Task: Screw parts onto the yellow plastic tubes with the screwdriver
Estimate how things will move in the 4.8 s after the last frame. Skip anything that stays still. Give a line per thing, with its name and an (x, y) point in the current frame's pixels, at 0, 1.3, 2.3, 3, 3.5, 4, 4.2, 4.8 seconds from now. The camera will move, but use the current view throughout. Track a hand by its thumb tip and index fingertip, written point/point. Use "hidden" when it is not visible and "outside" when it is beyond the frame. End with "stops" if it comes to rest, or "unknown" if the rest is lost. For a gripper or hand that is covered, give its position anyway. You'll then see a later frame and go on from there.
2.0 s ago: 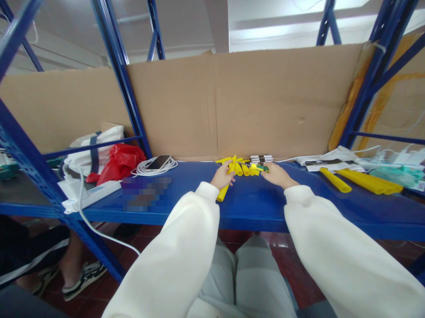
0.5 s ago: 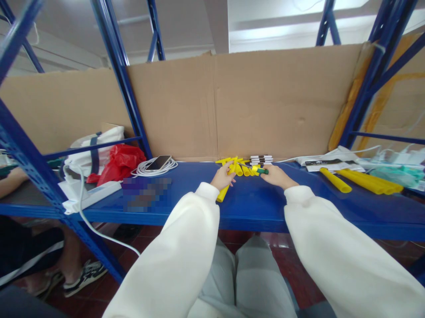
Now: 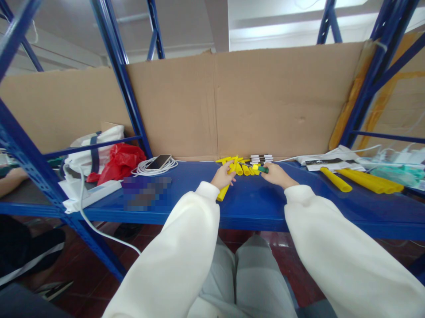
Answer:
green and yellow screwdriver: (259, 168) (258, 181) stops
yellow T-shaped plastic tube handle: (226, 182) (234, 182) (232, 180) (261, 173) (244, 164) (241, 169) stops
left hand: (235, 173)/(234, 161) (243, 177)/(250, 165) (243, 173)/(241, 158) (266, 165)/(265, 160) (248, 156)/(254, 143) (231, 176)/(247, 171) stops
right hand: (262, 173)/(260, 170) (250, 167)/(249, 169) (275, 172)/(273, 172) (279, 171)/(279, 167) (275, 171)/(267, 171) (262, 168)/(258, 170) (252, 170)/(253, 172) unknown

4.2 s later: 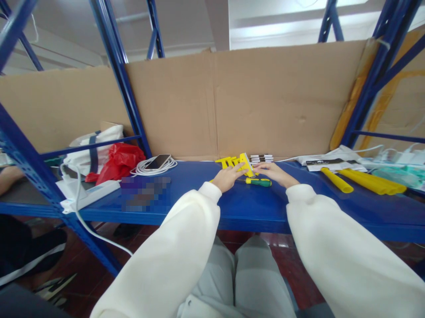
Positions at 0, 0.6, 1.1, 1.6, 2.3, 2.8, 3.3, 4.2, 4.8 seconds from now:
yellow T-shaped plastic tube handle: (240, 169) (238, 170) (237, 170) (242, 172) (237, 168) (236, 168) (233, 168) (220, 167) (215, 165)
small yellow clamp plate: hidden hidden hidden hidden (259, 165) (255, 161) (250, 157) (254, 169) (254, 170)
left hand: (232, 176)/(247, 171) (231, 175)/(246, 171) (232, 175)/(247, 171) (235, 178)/(251, 174) (233, 175)/(247, 169) (234, 174)/(246, 168) (235, 174)/(247, 163) (225, 172)/(224, 164) (218, 173)/(222, 166)

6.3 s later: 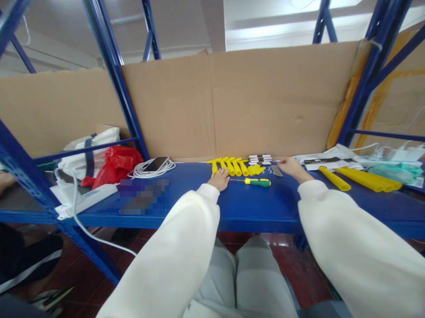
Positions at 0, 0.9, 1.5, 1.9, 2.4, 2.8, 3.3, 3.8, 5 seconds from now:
yellow T-shaped plastic tube handle: (334, 178) (292, 133) (239, 163) (237, 168) (210, 164) (215, 169) (222, 171) (223, 171) (227, 171)
black and white card sleeve: (322, 163) (287, 121) (229, 156) (228, 160) (234, 163) (252, 153) (260, 151) (259, 156) (254, 157)
left hand: (228, 176)/(228, 169) (234, 159)/(231, 146) (228, 158)/(231, 159) (224, 155)/(229, 156) (204, 159)/(206, 157) (218, 163)/(210, 157) (225, 165)/(218, 157) (227, 166)/(220, 158) (231, 169)/(227, 160)

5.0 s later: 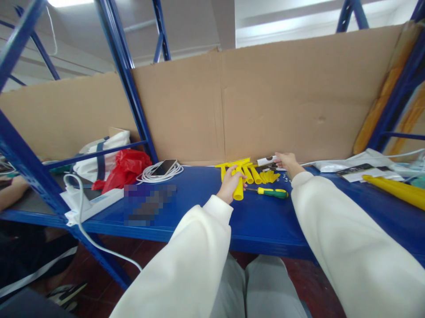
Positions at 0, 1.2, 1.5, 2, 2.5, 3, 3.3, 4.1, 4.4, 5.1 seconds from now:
green and yellow screwdriver: (268, 192) (268, 192) (267, 191) (270, 177) (270, 175) (270, 176) stops
yellow T-shaped plastic tube handle: (238, 179) (240, 182) (236, 184) (239, 185) (237, 189) stops
left hand: (242, 175)/(237, 165) (243, 176)/(241, 169) (242, 177)/(243, 175) (243, 176)/(246, 172) (246, 183)/(248, 177) (245, 185)/(247, 175) (245, 187)/(248, 179) stops
right hand: (274, 153)/(274, 154) (271, 166)/(274, 168) (273, 196)/(272, 192) (277, 180)/(272, 173) (277, 179)/(272, 171) (278, 179)/(273, 172) (279, 179)/(274, 170) (277, 178)/(274, 174) stops

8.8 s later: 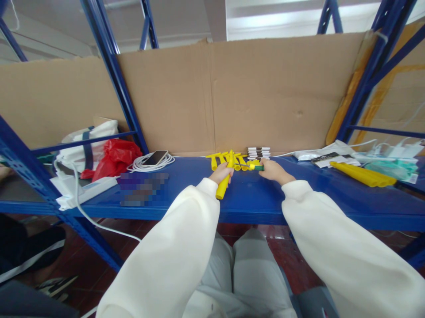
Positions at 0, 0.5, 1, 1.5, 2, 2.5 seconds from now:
green and yellow screwdriver: (255, 167) (255, 167) (256, 166) (251, 175) stops
left hand: (232, 175)/(236, 168) (232, 175)/(236, 168) (232, 173)/(235, 167) (235, 176)/(240, 168) (238, 179)/(245, 171) (238, 180)/(245, 173)
right hand: (260, 171)/(258, 166) (260, 171)/(257, 165) (259, 170)/(258, 168) (251, 173)/(247, 171) (246, 167)/(244, 167) (246, 168)/(247, 169)

